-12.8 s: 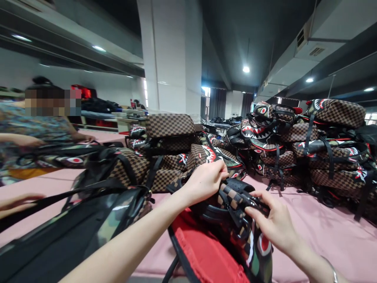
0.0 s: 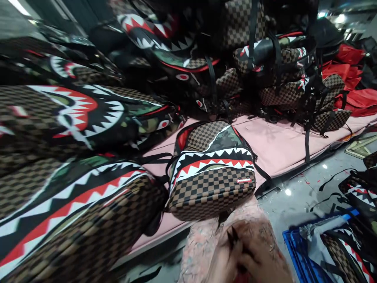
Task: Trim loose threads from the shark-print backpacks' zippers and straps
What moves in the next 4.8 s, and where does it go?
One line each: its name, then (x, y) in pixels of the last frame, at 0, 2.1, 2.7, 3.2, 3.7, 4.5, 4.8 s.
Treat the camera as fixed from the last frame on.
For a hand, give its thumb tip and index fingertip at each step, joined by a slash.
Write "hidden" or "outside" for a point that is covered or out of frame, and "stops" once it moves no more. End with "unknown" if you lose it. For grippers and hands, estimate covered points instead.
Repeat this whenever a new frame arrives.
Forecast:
shark-print checkered backpack: (212, 169) (207, 212) stops
thread snips with red ribbon: (233, 238) hidden (278, 259) (276, 259) (275, 255) (278, 272) outside

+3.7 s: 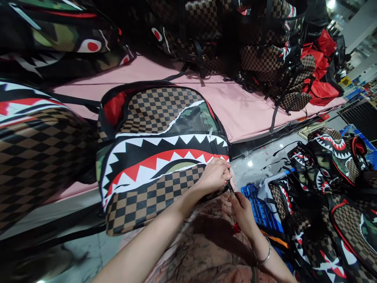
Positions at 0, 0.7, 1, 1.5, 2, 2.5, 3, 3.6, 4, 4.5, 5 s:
shark-print checkered backpack: (164, 156) (165, 155) (163, 155) (163, 155) (159, 155) (162, 156) (160, 156) (156, 157) stops
thread snips with red ribbon: (232, 190) (232, 198) (221, 205) (215, 196) (240, 182) (237, 179) (235, 175) (228, 180) (234, 178) (234, 178) (230, 178)
left hand: (229, 174)/(227, 180) (200, 172)/(201, 178) (208, 180)/(209, 189) (204, 183)/(205, 192) (209, 202)/(218, 201) (208, 206)/(212, 209) (206, 206)/(210, 209) stops
right hand: (232, 195)/(229, 203) (237, 197)/(231, 207) (226, 202)/(219, 213) (217, 192)/(215, 204) (241, 187)/(240, 183) (239, 180)/(239, 181) (237, 178)/(238, 179) (229, 182)/(232, 182) (239, 179)/(241, 179) (236, 178)/(239, 179) (229, 182)/(233, 181)

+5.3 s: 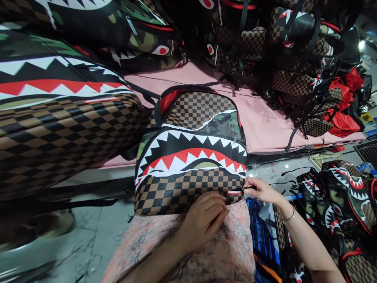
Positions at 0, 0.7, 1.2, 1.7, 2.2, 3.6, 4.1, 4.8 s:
shark-print checkered backpack: (191, 152) (187, 152) (187, 152) (189, 151) (190, 154) (212, 152) (220, 150) (222, 159)
thread snips with red ribbon: (244, 189) (242, 188) (240, 188) (241, 206) (237, 207) (222, 159) (228, 196) (205, 187)
right hand: (244, 191)/(247, 192) (242, 191)/(246, 192) (239, 190)/(244, 192) (241, 212)/(241, 208) (236, 210)/(234, 212) (231, 166)/(220, 157) (229, 197)/(226, 193) (208, 191)/(204, 185)

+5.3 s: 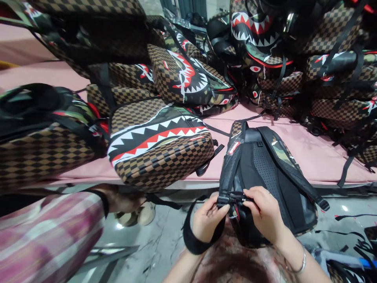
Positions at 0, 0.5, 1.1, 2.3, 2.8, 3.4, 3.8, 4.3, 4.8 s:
shark-print checkered backpack: (268, 181) (270, 183) (268, 183) (271, 182) (271, 181) (272, 181) (273, 181) (272, 182) (271, 188)
thread snips with red ribbon: (242, 197) (239, 198) (236, 192) (235, 191) (234, 192) (242, 186) (233, 193) (239, 189) (226, 199)
left hand: (228, 206)/(226, 199) (230, 209)/(229, 201) (224, 203)/(223, 198) (221, 200)/(223, 196) (222, 200)/(221, 196) (224, 200)/(223, 197) (223, 200)/(222, 197) (219, 199)/(218, 195) (206, 234)/(201, 206)
right hand: (249, 200)/(243, 195) (246, 199)/(241, 197) (242, 191)/(237, 191) (242, 193)/(238, 190) (238, 194)/(235, 194) (242, 190)/(240, 188) (239, 194)/(235, 195) (238, 192)/(237, 190) (222, 203)/(223, 207)

